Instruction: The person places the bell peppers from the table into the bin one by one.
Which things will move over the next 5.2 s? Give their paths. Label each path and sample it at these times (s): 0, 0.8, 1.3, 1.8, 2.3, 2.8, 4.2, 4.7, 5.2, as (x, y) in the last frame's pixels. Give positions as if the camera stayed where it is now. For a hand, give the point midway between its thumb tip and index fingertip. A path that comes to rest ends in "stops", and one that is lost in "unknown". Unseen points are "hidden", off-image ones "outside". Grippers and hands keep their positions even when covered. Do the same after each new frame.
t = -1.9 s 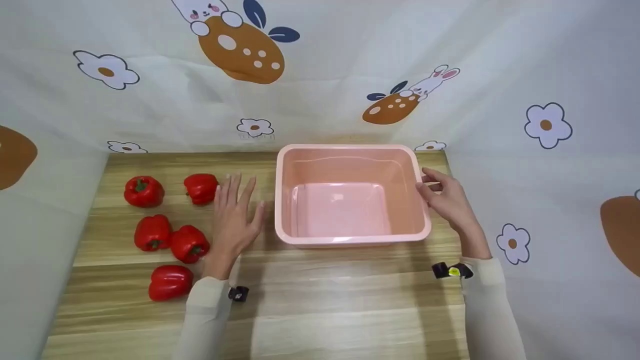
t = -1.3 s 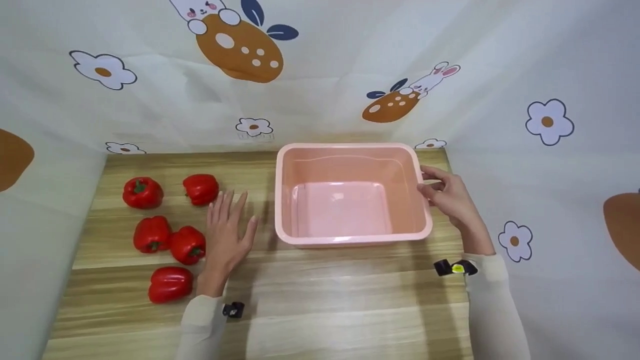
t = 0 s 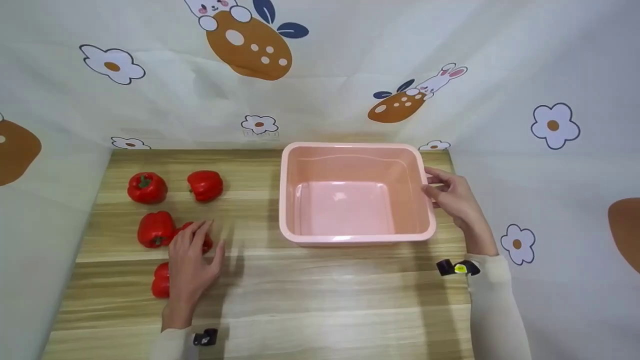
red bell pepper: (163, 281) (163, 281) (163, 281) (174, 280) (175, 279) (175, 278) (166, 266) (176, 250) (195, 234)
left hand: (214, 235) (168, 263) (159, 277) (166, 278) (173, 271) (176, 269) (167, 256) (179, 241) (198, 226)

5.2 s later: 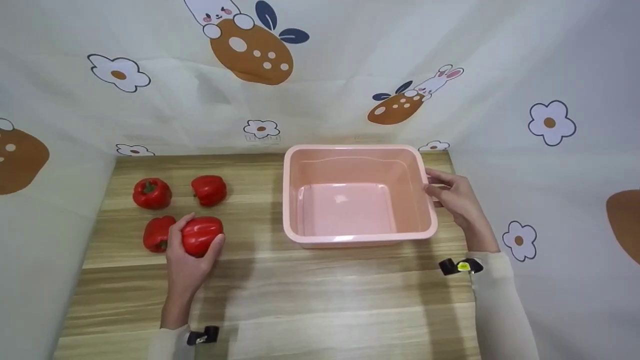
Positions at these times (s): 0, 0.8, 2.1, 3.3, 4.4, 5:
red bell pepper: (202, 236) (227, 215) (260, 188) (286, 173) (314, 161) (326, 162)
left hand: (203, 229) (229, 208) (265, 182) (292, 170) (322, 160) (336, 162)

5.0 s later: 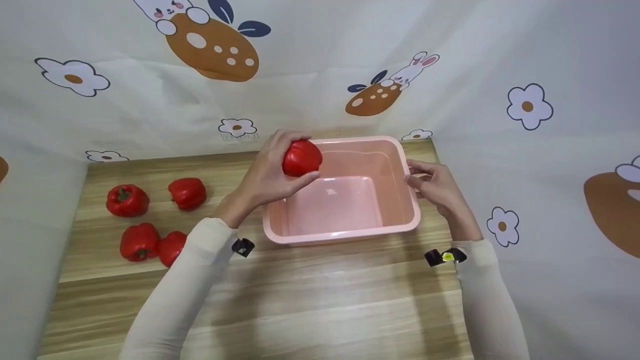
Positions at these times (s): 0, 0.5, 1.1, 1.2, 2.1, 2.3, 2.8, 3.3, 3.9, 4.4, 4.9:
red bell pepper: (302, 159) (309, 165) (319, 172) (319, 172) (302, 192) stops
left hand: (312, 159) (320, 168) (328, 179) (329, 179) (328, 175) (323, 176) (302, 178) (272, 185) (246, 195) (225, 208) (207, 219)

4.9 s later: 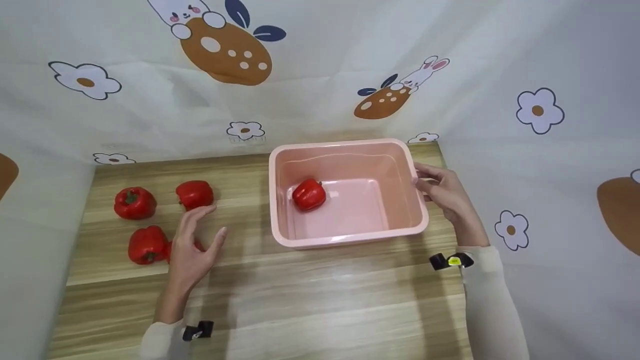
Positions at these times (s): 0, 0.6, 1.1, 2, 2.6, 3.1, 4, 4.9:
red bell pepper: (183, 252) (183, 252) (183, 252) (183, 252) (185, 252) (185, 248) (190, 244) (190, 241)
left hand: (217, 222) (186, 245) (166, 263) (175, 265) (179, 254) (185, 245) (189, 241) (190, 237)

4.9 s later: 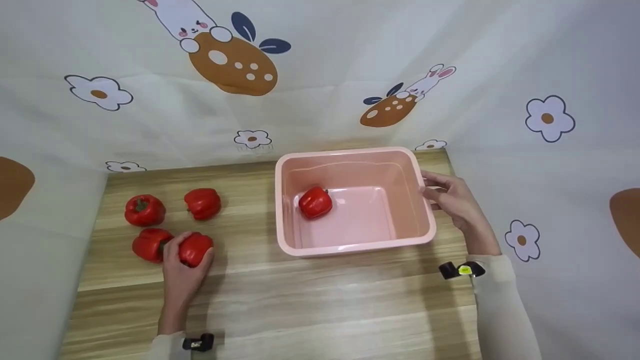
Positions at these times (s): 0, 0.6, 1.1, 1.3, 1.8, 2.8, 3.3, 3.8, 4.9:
red bell pepper: (196, 249) (194, 244) (199, 241) (199, 239) (207, 228) (225, 205) (228, 196) (231, 185) (260, 171)
left hand: (197, 245) (197, 239) (201, 235) (202, 233) (210, 222) (229, 201) (231, 192) (235, 178) (267, 167)

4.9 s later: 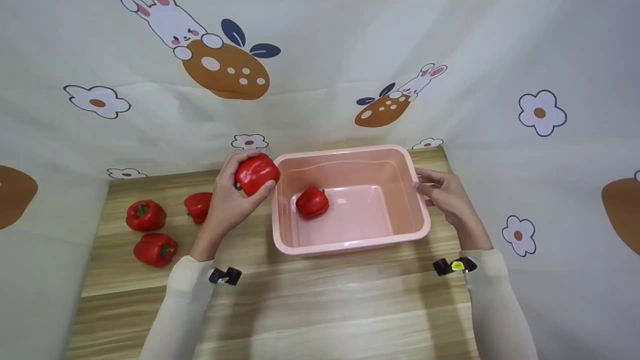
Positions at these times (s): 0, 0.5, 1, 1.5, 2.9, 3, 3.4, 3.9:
red bell pepper: (257, 174) (266, 173) (280, 171) (295, 175) (374, 219) stops
left hand: (263, 170) (273, 170) (288, 170) (303, 175) (313, 163) (313, 163) (299, 168) (269, 184)

